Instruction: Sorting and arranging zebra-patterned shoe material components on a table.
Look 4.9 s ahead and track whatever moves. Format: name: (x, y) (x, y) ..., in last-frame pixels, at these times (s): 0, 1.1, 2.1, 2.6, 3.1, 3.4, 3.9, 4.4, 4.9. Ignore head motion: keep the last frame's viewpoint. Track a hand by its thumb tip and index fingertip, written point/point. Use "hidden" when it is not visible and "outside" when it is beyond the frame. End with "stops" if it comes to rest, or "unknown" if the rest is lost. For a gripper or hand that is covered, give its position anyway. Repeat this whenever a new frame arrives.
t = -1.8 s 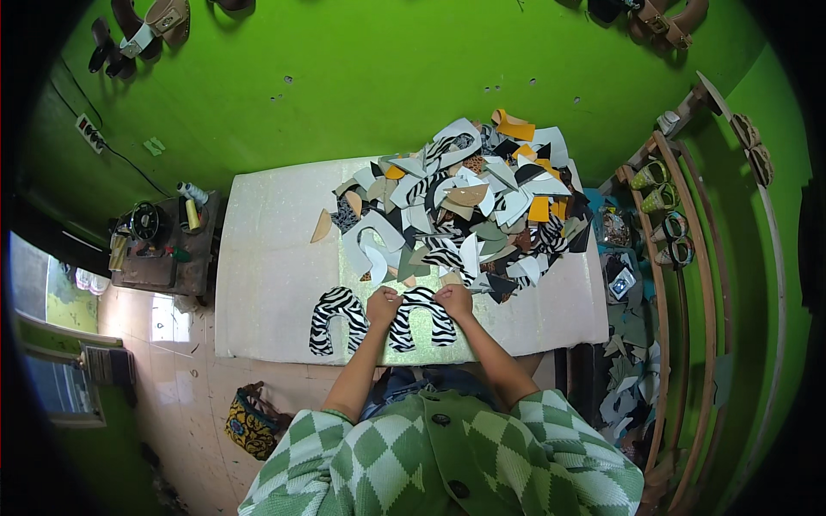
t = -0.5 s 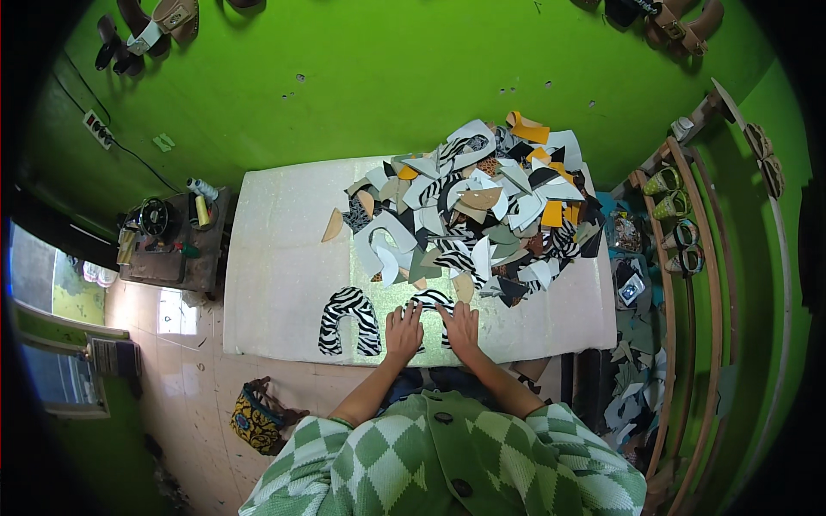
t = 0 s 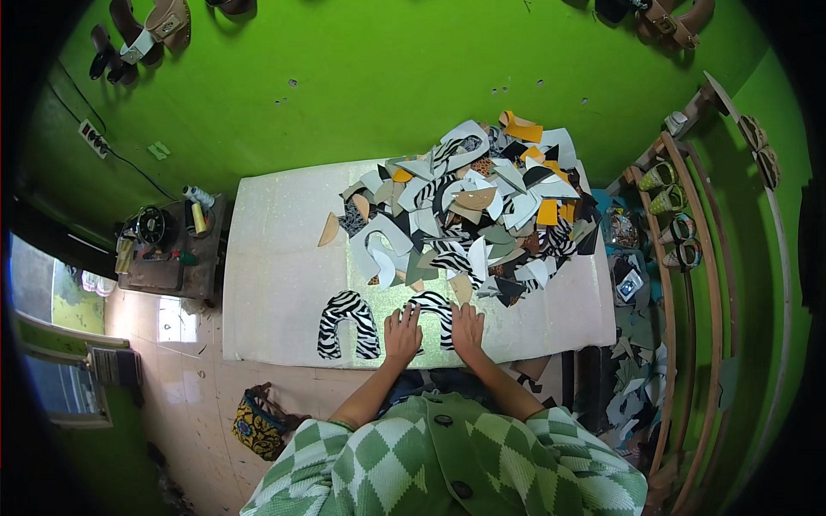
zebra-patterned U-shaped shoe upper: (430, 302) (428, 302) (428, 302) (428, 303) (426, 308) (412, 301) (349, 303) stops
left hand: (418, 328)/(416, 307) (411, 328)/(406, 308) (417, 328)/(408, 307) (409, 323)/(400, 308) (407, 315)/(398, 313) (392, 304)/(391, 302) (325, 310)/(324, 309) (330, 309)/(326, 307) (335, 321)/(331, 311)
right hand: (458, 317)/(455, 304) (451, 320)/(438, 306) (449, 318)/(447, 308) (449, 319)/(452, 302) (442, 314)/(446, 307) (435, 307)/(434, 306) (369, 306)/(370, 306) (371, 306)/(376, 304) (373, 319)/(368, 311)

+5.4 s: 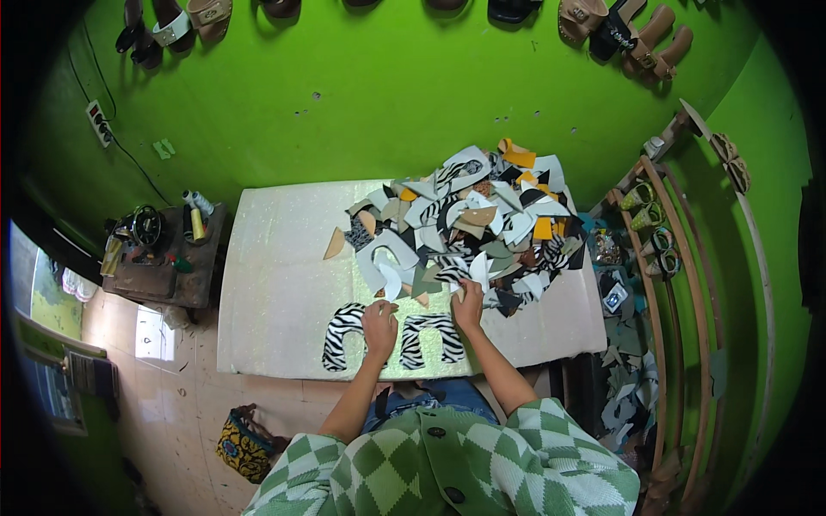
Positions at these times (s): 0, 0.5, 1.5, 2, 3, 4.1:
zebra-patterned U-shaped shoe upper: (454, 271) (454, 277) (426, 315) stops
left hand: (392, 318)/(394, 309) (420, 309)/(419, 295) (408, 318)/(403, 317) (409, 325)/(402, 324) (409, 328)/(402, 328) (420, 332)/(405, 327)
right hand: (456, 296)/(463, 281) (463, 287)/(465, 278) (438, 318)/(442, 310) (440, 323)/(446, 320) (440, 325)/(447, 321) (425, 331)/(439, 321)

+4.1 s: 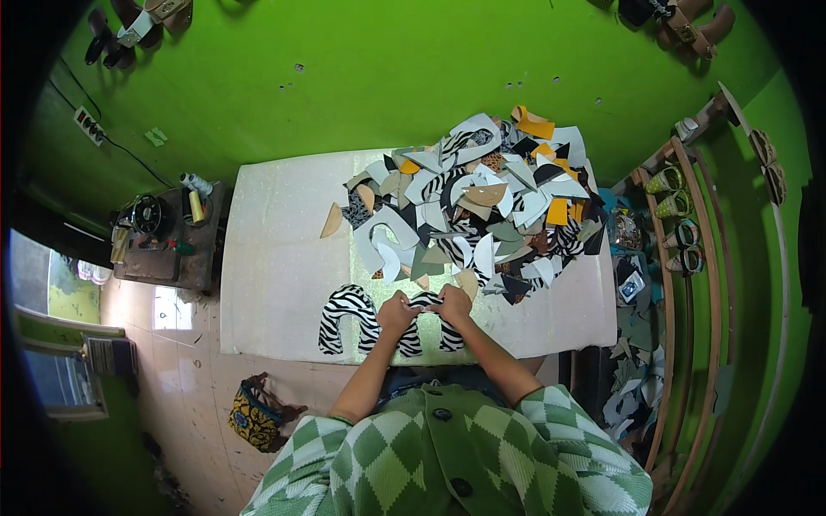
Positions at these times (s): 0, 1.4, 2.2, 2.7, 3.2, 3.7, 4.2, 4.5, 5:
zebra-patterned U-shaped shoe upper: (426, 302) (427, 300) (427, 301) (426, 301) (425, 300) (405, 299) (354, 297) stops
left hand: (421, 312)/(405, 307) (406, 307)/(396, 299) (399, 305)/(397, 299) (404, 314)/(395, 300) (408, 309)/(399, 300) (386, 300)/(383, 296) (335, 302)/(329, 297) (336, 304)/(330, 296) (335, 309)/(330, 300)
right hand: (427, 310)/(442, 300) (451, 299)/(449, 297) (445, 305)/(448, 297) (447, 311)/(448, 299) (438, 314)/(447, 298) (428, 302)/(426, 305) (379, 307)/(379, 307) stops

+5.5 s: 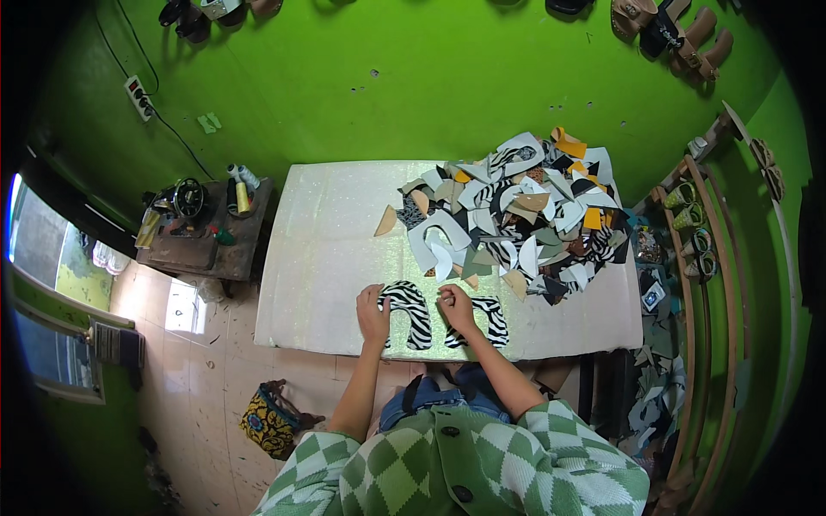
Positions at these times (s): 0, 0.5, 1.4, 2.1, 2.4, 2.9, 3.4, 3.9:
zebra-patterned U-shaped shoe upper: (502, 252) (501, 254) (477, 297) stops
left hand: (388, 301)/(383, 288) (464, 299)/(466, 283) (456, 291)/(456, 287) (455, 307)/(449, 297) (455, 306)/(448, 298) (456, 305)/(450, 298) (465, 309)/(459, 305) (466, 311)/(457, 304)
right hand: (439, 301)/(442, 291) (505, 285)/(510, 272) (489, 297)/(486, 294) (483, 309)/(489, 302) (483, 309)/(488, 301) (483, 309)/(489, 303) (476, 311)/(487, 306) (471, 312)/(490, 298)

